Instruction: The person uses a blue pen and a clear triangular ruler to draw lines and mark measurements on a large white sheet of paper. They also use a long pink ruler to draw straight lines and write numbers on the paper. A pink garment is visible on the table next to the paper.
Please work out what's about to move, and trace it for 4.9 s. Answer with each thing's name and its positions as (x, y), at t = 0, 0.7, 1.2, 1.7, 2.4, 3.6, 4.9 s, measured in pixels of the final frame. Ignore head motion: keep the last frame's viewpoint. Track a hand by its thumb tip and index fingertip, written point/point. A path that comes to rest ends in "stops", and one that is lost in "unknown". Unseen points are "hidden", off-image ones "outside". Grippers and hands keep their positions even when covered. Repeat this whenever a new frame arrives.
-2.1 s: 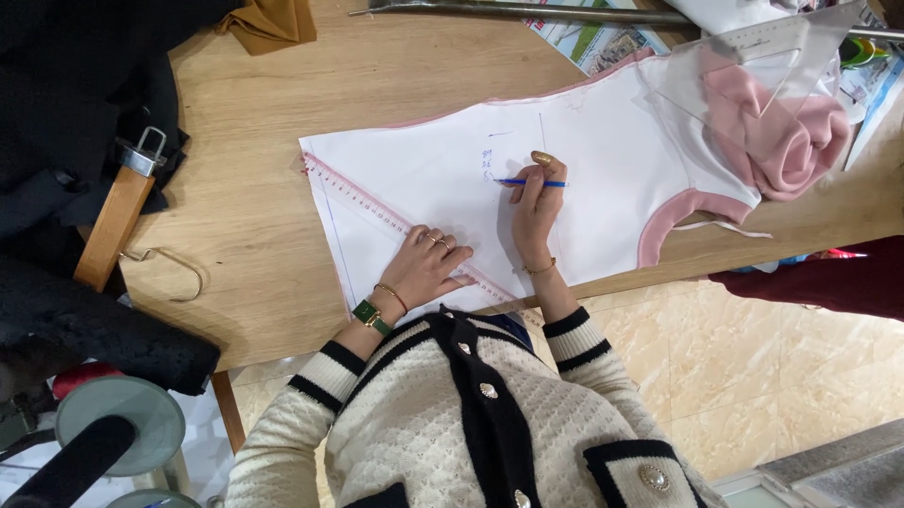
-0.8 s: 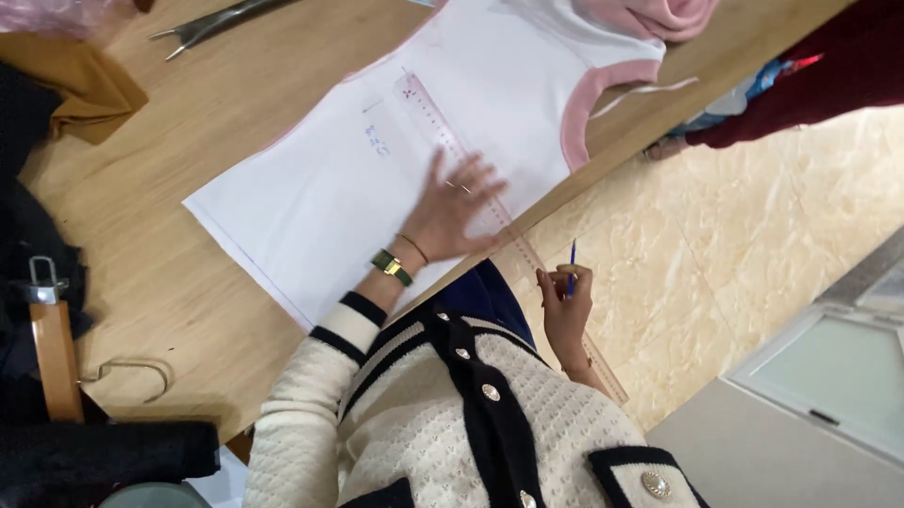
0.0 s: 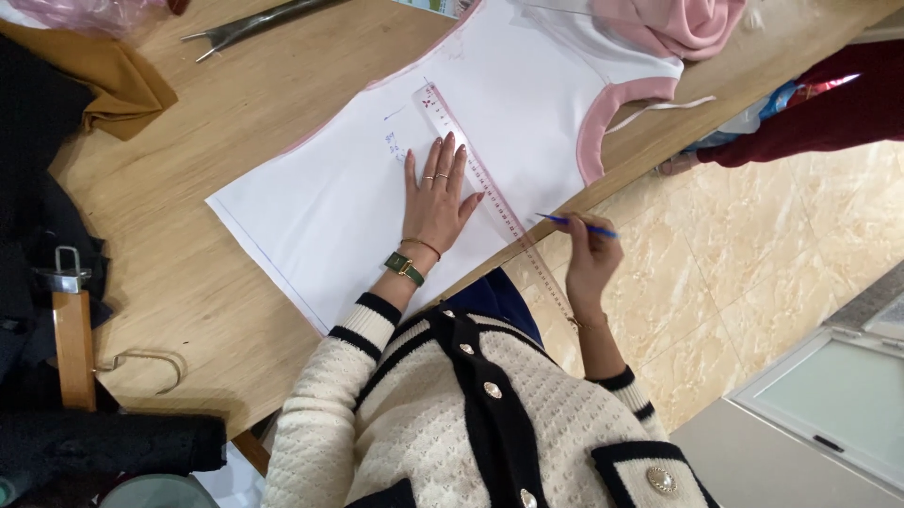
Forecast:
blue pen: (576, 224) (551, 212) (560, 210) (572, 211) (574, 205) (580, 190) (460, 56)
left hand: (483, 193)/(465, 148) (480, 191)/(464, 147) (485, 191)/(464, 144) (486, 182)/(460, 134) (490, 189)/(463, 138) (491, 190)/(462, 138) (489, 178)/(451, 124)
right hand: (573, 218)/(576, 217) (527, 205)/(539, 204) (539, 197)/(552, 199) (556, 196)/(566, 199) (559, 191)/(571, 196) (568, 173)/(574, 180) (430, 59)/(449, 66)

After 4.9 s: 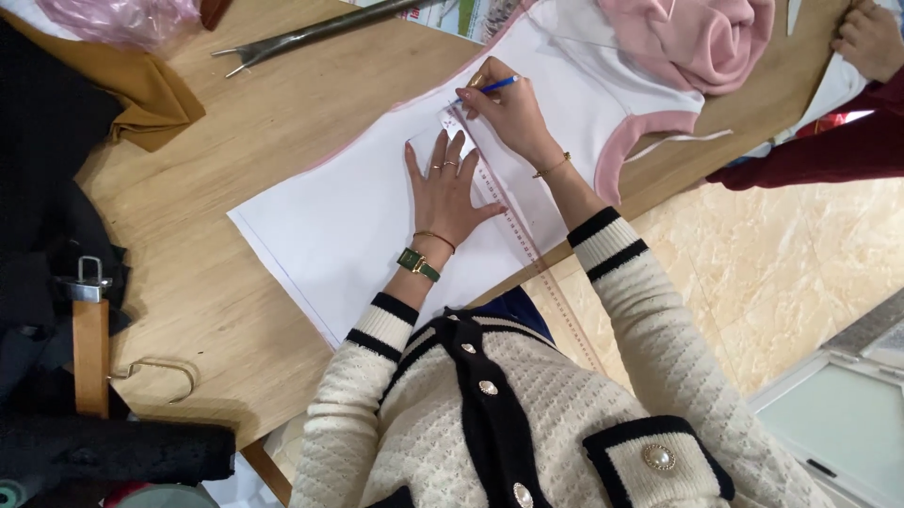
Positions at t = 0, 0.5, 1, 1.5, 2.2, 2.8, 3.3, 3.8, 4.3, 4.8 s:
blue pen: (489, 87) (513, 85) (593, 314) (614, 303) (615, 263) (569, 285) (562, 297) (565, 292) (591, 277) (590, 282)
long pink transparent ruler: (524, 248) (523, 246) (533, 259) (550, 258) (557, 230) (487, 238) (489, 230) (494, 228) (381, 176) (458, 188)
left hand: (507, 204)/(472, 149) (507, 203)/(474, 149) (504, 203)/(473, 152) (467, 187)/(438, 141) (406, 165)/(366, 131) (390, 165)/(361, 136) (471, 192)/(436, 136) (473, 192)/(430, 144) (373, 164)/(371, 162) (458, 190)/(451, 190)
right hand: (459, 89)/(477, 97) (490, 81)/(500, 83) (580, 305)/(577, 306) (587, 288)/(607, 297) (589, 252)/(606, 255) (544, 277)/(559, 277) (536, 290)/(552, 290) (543, 285)/(560, 285) (622, 294)/(570, 255) (558, 277)/(565, 274)

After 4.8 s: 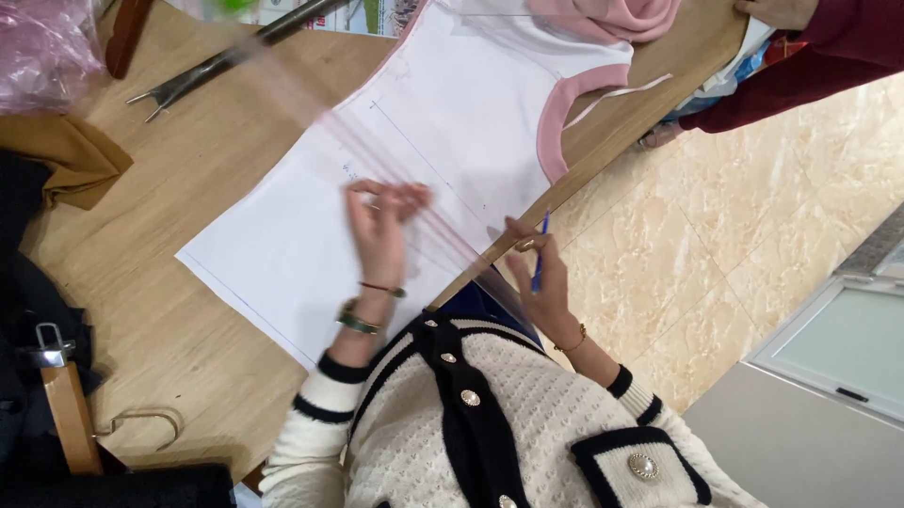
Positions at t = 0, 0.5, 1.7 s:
blue pen: (541, 253) (537, 273) (564, 235)
long pink transparent ruler: (388, 183) (410, 174) (432, 203)
left hand: (389, 186)/(382, 187) (436, 213)/(422, 214) (432, 198)/(383, 146)
right hand: (508, 253)/(516, 250) (507, 271)/(527, 272) (555, 228)/(546, 226)

